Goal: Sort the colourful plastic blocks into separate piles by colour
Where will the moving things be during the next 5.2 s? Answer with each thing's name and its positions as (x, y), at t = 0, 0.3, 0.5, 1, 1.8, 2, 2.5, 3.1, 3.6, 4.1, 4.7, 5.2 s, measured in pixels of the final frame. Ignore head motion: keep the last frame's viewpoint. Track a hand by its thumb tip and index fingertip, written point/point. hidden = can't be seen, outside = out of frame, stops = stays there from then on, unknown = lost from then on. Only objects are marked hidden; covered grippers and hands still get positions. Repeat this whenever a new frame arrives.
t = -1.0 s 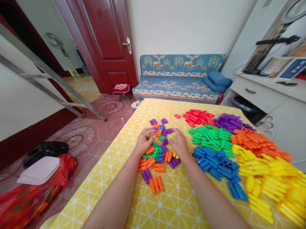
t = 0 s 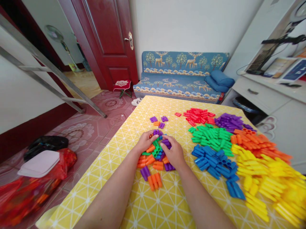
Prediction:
purple plastic block: (157, 133) (153, 129) (158, 134) (163, 138) (167, 137) (169, 136) (170, 137) (210, 117) (240, 124) hidden hidden hidden
right hand: (163, 143)/(162, 136) (162, 144)/(162, 134) (162, 144)/(163, 135) (164, 142)/(163, 138) (170, 139)/(169, 137) (172, 138)/(172, 136) (174, 138)/(173, 132) (213, 117)/(216, 117) (240, 120)/(241, 118) (203, 120)/(200, 117) (161, 145)/(162, 136) (160, 147)/(161, 139)

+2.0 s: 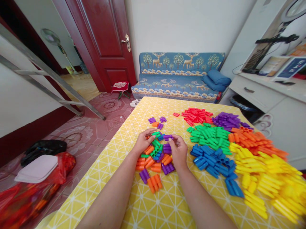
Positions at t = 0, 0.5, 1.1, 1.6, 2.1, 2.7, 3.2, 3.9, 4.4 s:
purple plastic block: (167, 137) (168, 137) (208, 116) (237, 122) hidden hidden hidden hidden hidden
purple plastic block: (167, 149) (167, 149) (167, 149) (167, 149) (167, 149) hidden hidden (162, 143) (162, 145)
left hand: (156, 136)/(157, 130) (159, 140)/(160, 136) stops
right hand: (171, 138)/(170, 136) (173, 138)/(172, 132) (210, 117)/(213, 116) (237, 119)/(238, 117) (200, 120)/(198, 117) (159, 146)/(160, 136) (159, 148)/(159, 139) (165, 149)/(163, 138) (166, 168)/(162, 159)

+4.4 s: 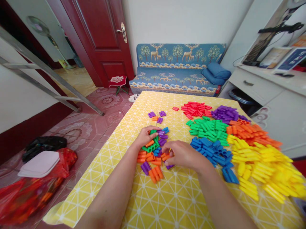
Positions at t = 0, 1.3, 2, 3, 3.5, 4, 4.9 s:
purple plastic block: (163, 138) (171, 134) (164, 135) hidden hidden hidden hidden
left hand: (160, 134)/(161, 130) (161, 134)/(160, 131) (161, 135)/(162, 135) (160, 134)/(161, 134) (160, 134)/(160, 134) (161, 134)/(161, 134) (162, 144)/(163, 138)
right hand: (167, 159)/(163, 151) (169, 134)/(168, 132) (164, 137)/(162, 134) unknown

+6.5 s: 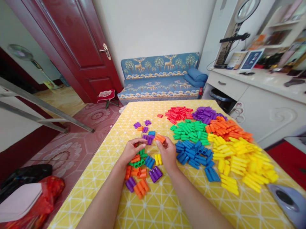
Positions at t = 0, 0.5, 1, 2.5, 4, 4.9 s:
orange plastic block: (160, 138) (217, 125) hidden hidden hidden hidden
orange plastic block: (135, 158) (135, 158) (135, 158) (148, 140) (147, 142) (154, 143)
purple four-tube block: (155, 174) (155, 174) (155, 174) (156, 176) (154, 180) (154, 180)
left hand: (146, 145)/(147, 142) (146, 144)/(146, 142) (140, 139)/(141, 138) (148, 149)/(147, 138) (146, 146)/(148, 141) (149, 148)/(149, 146)
right hand: (158, 140)/(158, 136) (222, 124)/(228, 123) (218, 126)/(229, 123) (151, 152)/(152, 138) (151, 149)/(149, 145) (154, 145)/(155, 140)

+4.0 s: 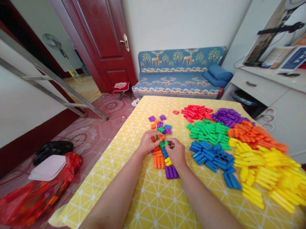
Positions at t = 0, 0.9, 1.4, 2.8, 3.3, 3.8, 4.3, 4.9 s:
orange plastic block: (162, 137) (169, 138) (179, 134) hidden hidden hidden hidden hidden
green plastic block: (164, 144) (164, 143) (165, 142) hidden (163, 142) (166, 142) (164, 131) hidden
left hand: (162, 140)/(163, 136) (166, 143)/(165, 141) (164, 142)/(166, 140) (163, 141)/(164, 140) (158, 144)/(167, 140) (166, 145)/(169, 140) (163, 130)/(163, 128) (196, 123)/(194, 126)
right hand: (167, 144)/(165, 140) (171, 140)/(171, 136) (181, 137)/(182, 130) (258, 126)/(262, 124) (172, 148)/(170, 138) (170, 148)/(170, 140) (165, 147)/(166, 138) (164, 147)/(163, 138)

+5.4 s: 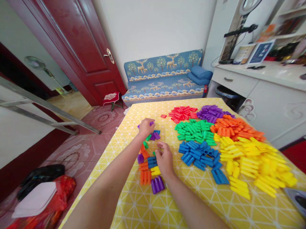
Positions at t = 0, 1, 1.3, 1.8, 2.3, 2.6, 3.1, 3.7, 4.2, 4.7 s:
small orange plastic block: hidden (147, 138) (153, 142) (158, 147) (181, 126) (225, 107) (217, 112) (209, 114) (215, 112) (215, 112)
left hand: (156, 124)/(156, 121) (150, 131)/(152, 127) (148, 137)/(155, 133) (160, 150)/(163, 141) (160, 151)/(163, 144) stops
right hand: (158, 151)/(158, 143) (161, 148)/(162, 141) (158, 147)/(159, 139) (159, 150)/(159, 147) (185, 129)/(186, 125) (226, 109)/(228, 106) (222, 113)/(220, 111) (175, 135)/(172, 133) (216, 113)/(218, 102) (220, 110)/(222, 104)

